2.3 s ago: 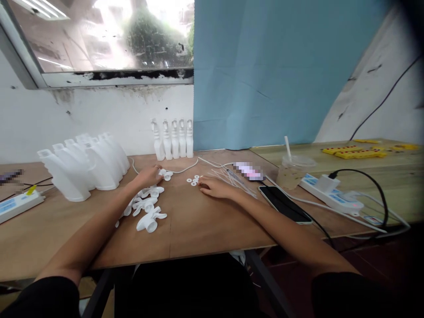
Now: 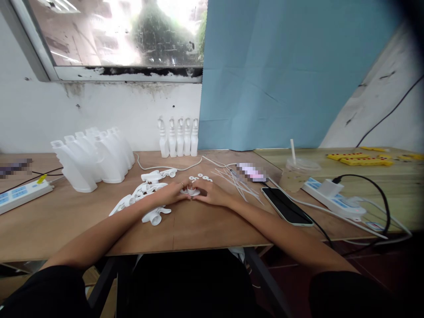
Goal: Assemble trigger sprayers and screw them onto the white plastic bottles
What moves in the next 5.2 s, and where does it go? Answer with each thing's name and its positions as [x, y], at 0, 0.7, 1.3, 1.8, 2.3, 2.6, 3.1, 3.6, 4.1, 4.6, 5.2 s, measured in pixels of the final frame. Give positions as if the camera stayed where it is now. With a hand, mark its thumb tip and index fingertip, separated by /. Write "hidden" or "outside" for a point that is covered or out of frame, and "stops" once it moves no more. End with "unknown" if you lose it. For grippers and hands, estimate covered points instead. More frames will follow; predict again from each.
thin clear dip tube: hidden hidden hidden [233, 178] [248, 145] [248, 145] [196, 156] [193, 163] [196, 164] [193, 166] [193, 162]
left hand: [192, 198]/[191, 189] [192, 196]/[189, 192] [190, 197]/[192, 188] [190, 197]/[193, 190] [190, 197]/[193, 184] [191, 197]/[192, 186] [193, 199]/[194, 189] [192, 199]/[194, 189] [193, 198]/[194, 189] [193, 198]/[191, 192] [194, 189]/[187, 173]
right hand: [193, 198]/[191, 191] [194, 196]/[190, 191] [222, 170]/[221, 173] [229, 173]/[228, 174] [245, 146]/[249, 140] [234, 149]/[235, 146] [194, 171]/[195, 177] [192, 174]/[194, 180] [191, 180]/[195, 184] [191, 182]/[194, 186] [202, 181]/[191, 171]

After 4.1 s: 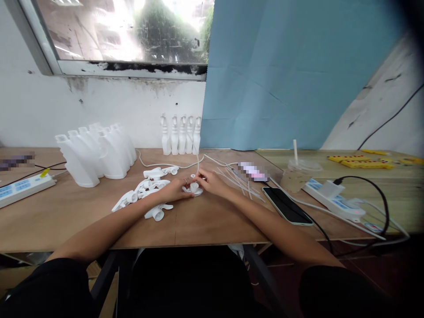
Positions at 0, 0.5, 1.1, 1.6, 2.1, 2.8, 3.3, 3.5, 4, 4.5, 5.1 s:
white trigger sprayer head: [195, 189] [194, 190] [194, 184] [189, 186] [215, 160] [250, 137] [245, 139] [230, 136] [202, 132] [191, 132] [189, 134]
white plastic bottle: [79, 163] [79, 163] [79, 163] [79, 163] [105, 162] [139, 160] [144, 165] [158, 163] [189, 176] stops
thin clear dip tube: [198, 162] [196, 164] [196, 160] [210, 158] [212, 157] [214, 157] [208, 160] [201, 155] hidden hidden hidden
left hand: [194, 196]/[196, 187] [194, 196]/[192, 190] [196, 187]/[190, 171] [137, 146]/[129, 137] unknown
right hand: [193, 178]/[197, 182] [193, 180]/[196, 184] [204, 179]/[194, 168] [198, 184]/[189, 180] [211, 165]/[213, 153] [254, 137]/[238, 143] [244, 141]/[231, 145] [226, 141]/[216, 143] [199, 134]/[195, 144] [190, 140]/[186, 146] [192, 141]/[189, 140]

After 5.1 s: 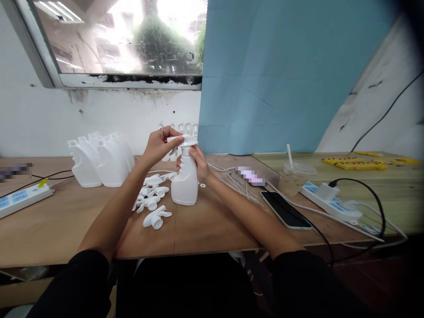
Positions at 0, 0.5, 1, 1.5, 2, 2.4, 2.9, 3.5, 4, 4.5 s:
white trigger sprayer head: [186, 141] [185, 140] [185, 140] [185, 140] [185, 141] [186, 141] [185, 142] [184, 143] [191, 142] [156, 112]
white plastic bottle: [185, 183] [184, 183] [184, 183] [184, 183] [184, 183] [184, 184] [184, 184] [186, 184] [188, 184] [172, 147]
left hand: [184, 139]/[181, 138] [183, 138]/[180, 137] [183, 139]/[181, 138] [183, 139]/[181, 138] [184, 140]/[180, 139] [184, 141]/[179, 140] [184, 142]/[179, 141] [169, 128]/[175, 135] [173, 190]/[180, 183] [168, 158]/[166, 152]
right hand: [189, 148]/[186, 147] [187, 150]/[183, 149] [182, 153]/[184, 148] [184, 152]/[182, 148] [184, 151]/[181, 149] [185, 152]/[182, 149] [187, 151]/[183, 151] [177, 163]/[178, 159] [182, 161]/[180, 157] [207, 157]/[209, 143]

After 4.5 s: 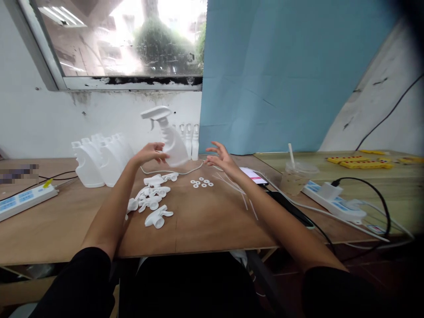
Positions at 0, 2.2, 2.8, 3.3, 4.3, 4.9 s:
white trigger sprayer head: [157, 114] [158, 129] stops
white plastic bottle: [173, 148] [160, 149] stops
left hand: [170, 159]/[167, 153] [165, 162]/[158, 153] [170, 164]/[168, 158] [175, 164]/[175, 158] [182, 161]/[181, 159] [160, 184]/[160, 179]
right hand: [208, 157]/[210, 143] [210, 186]/[210, 177] [210, 186]/[209, 177] [210, 186]/[210, 177] [210, 187]/[208, 184] [209, 190]/[207, 190]

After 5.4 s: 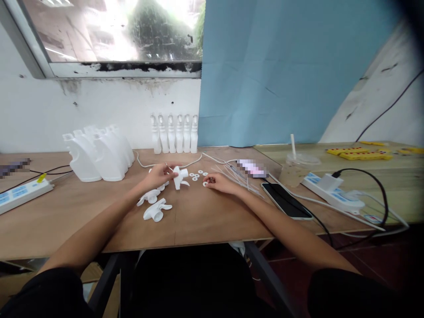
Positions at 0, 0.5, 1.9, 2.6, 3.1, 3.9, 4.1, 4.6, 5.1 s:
white trigger sprayer head: [180, 178] [195, 189] [195, 191] [196, 192] stops
thin clear dip tube: hidden hidden hidden hidden hidden [227, 160] [236, 160] [230, 153] [206, 146]
small white ring gasket: [205, 183] [198, 177] hidden hidden hidden hidden hidden hidden hidden
left hand: [179, 174]/[180, 166] [188, 197]/[184, 194] [190, 194]/[189, 191] [190, 193]/[190, 190] [190, 194]/[191, 186] [190, 194]/[191, 187] [191, 194]/[192, 185] [192, 196]/[191, 189] [192, 196]/[192, 190]
right hand: [205, 185]/[203, 183] [201, 177]/[196, 177] [194, 196]/[191, 189] [195, 196]/[191, 190] [206, 173]/[203, 171] [227, 161]/[224, 159] [236, 149]/[233, 145] [226, 151]/[222, 154] [197, 167]/[197, 174]

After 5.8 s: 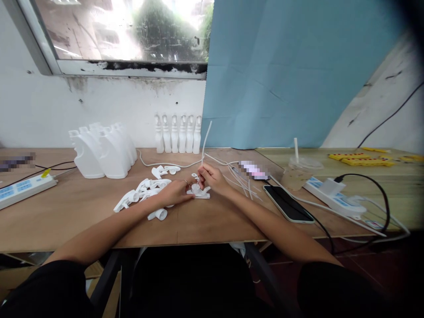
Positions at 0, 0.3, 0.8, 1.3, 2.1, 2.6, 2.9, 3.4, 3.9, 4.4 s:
white trigger sprayer head: [201, 192] [201, 191] [201, 192] [201, 191] [194, 173] [224, 151] [226, 150] [227, 151] [223, 152] [250, 94]
white plastic bottle: [113, 157] [113, 157] [113, 157] [113, 157] [113, 157] [113, 157] [119, 158] [137, 163] [143, 163] [173, 152]
thin clear dip tube: [205, 146] [202, 148] [199, 154] [198, 156] [173, 159] [205, 141] [206, 145] [201, 153] [195, 155] [217, 126]
left hand: [194, 197]/[196, 186] [194, 197]/[196, 186] [196, 197]/[197, 184] [197, 196]/[189, 195] [193, 181]/[188, 179] [122, 140]/[99, 131] [126, 145]/[108, 134] [156, 164]/[161, 151] [164, 167]/[170, 155] [193, 154]/[195, 135]
right hand: [199, 169]/[200, 176] [198, 170]/[199, 178] [194, 181]/[198, 184] [193, 181]/[198, 183] [196, 180]/[199, 175] [224, 153]/[227, 152] [228, 151]/[230, 151] [230, 150]/[233, 151] [226, 151]/[227, 151] [258, 91]/[254, 90]

